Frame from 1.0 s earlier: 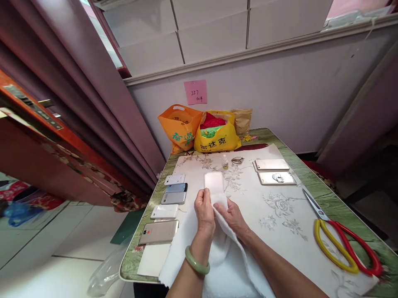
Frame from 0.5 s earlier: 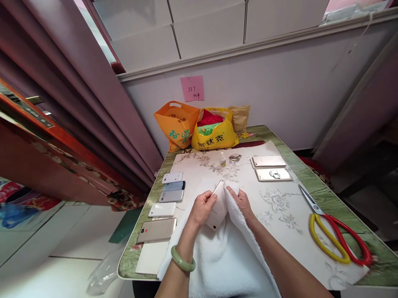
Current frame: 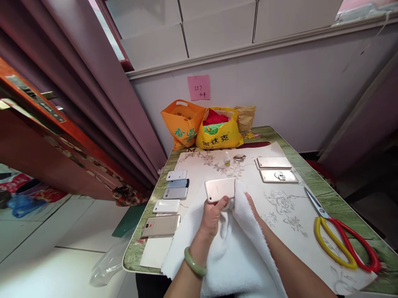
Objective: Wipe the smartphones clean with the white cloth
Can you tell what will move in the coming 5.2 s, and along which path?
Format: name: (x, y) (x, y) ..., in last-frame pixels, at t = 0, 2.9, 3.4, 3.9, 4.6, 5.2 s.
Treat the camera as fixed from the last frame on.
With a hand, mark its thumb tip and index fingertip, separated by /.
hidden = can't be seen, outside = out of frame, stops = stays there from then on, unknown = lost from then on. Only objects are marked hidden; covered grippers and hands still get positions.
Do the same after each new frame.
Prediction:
white cloth: hidden (235, 225) (229, 222) (227, 222) (245, 222) (228, 227)
left hand: (222, 195)/(219, 187) (219, 183)/(224, 184) (212, 183)/(222, 180) (210, 186)/(219, 182) (213, 183)/(224, 181) (211, 185)/(219, 184)

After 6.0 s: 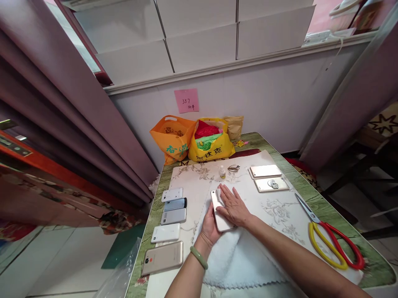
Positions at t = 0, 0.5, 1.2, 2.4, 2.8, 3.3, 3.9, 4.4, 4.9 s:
pale rose-gold smartphone: (221, 210) (222, 210) (217, 205) (213, 214) (215, 217) (218, 223) (226, 213) (216, 207) (216, 204)
white cloth: (238, 251) (251, 248) (235, 251) (233, 257) (233, 253) (237, 253) (242, 251) (234, 256) (240, 257)
left hand: (215, 201)/(225, 197) (213, 202)/(224, 197) (213, 206)/(218, 198) (207, 205)/(212, 199) (217, 210)/(219, 206) (211, 203)/(227, 209) (226, 208)/(228, 204) (214, 205)/(213, 202) (214, 206)/(215, 199)
right hand: (216, 211)/(217, 190) (257, 201)/(251, 196) (213, 216)/(207, 202) (215, 241)/(206, 234) (214, 222)/(207, 218) (216, 197)/(214, 195) (226, 188)/(228, 195) (224, 210)/(224, 214) (228, 203)/(231, 212)

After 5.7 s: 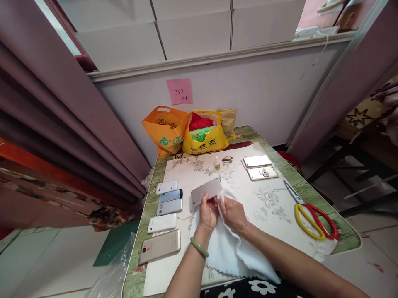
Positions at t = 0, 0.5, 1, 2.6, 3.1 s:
pale rose-gold smartphone: (206, 191) (213, 193) hidden hidden (210, 203)
white cloth: (230, 243) (238, 228) (230, 235) (231, 237) (235, 236)
left hand: (209, 193)/(213, 196) (216, 196)/(217, 190) (215, 198)/(214, 190) unknown
right hand: (220, 199)/(222, 208) (252, 172)/(240, 174) (210, 203)/(208, 185) (198, 215)/(193, 195) (211, 189)/(210, 179)

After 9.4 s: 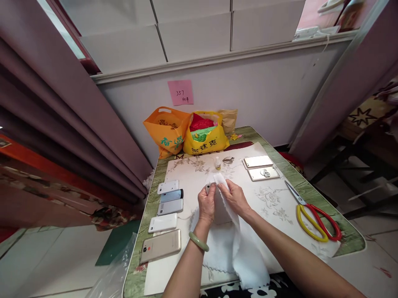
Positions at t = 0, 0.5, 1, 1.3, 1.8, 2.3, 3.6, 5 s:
pale rose-gold smartphone: (211, 192) (209, 198) (206, 192) (212, 185) (220, 210) (210, 188) (212, 193) (205, 205)
white cloth: (234, 236) (235, 238) (236, 246) (237, 241) (239, 237) (234, 242) (237, 233) (225, 227)
left hand: (214, 186)/(216, 188) (212, 189)/(212, 197) (193, 179)/(196, 185) (202, 183)/(203, 186) (227, 206)/(225, 211) (208, 179)/(211, 187) (213, 191)/(220, 199) (195, 197)/(204, 194)
right hand: (220, 185)/(224, 193) (217, 189)/(222, 199) (224, 194)/(220, 202) (228, 187)/(222, 191) (228, 187)/(223, 190) (222, 200)/(218, 203) (230, 186)/(224, 192) (217, 230)/(207, 206)

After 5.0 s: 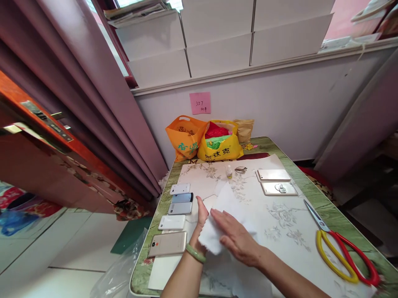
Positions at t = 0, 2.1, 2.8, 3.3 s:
white cloth: (230, 236) (235, 255) (238, 241) (238, 239)
left hand: (203, 201)/(213, 200) (212, 206)/(222, 200) (211, 204)/(230, 206) (212, 203)/(228, 204)
right hand: (221, 237)/(214, 212) (214, 226)/(214, 207) (284, 216)/(284, 204) (325, 233)/(327, 222)

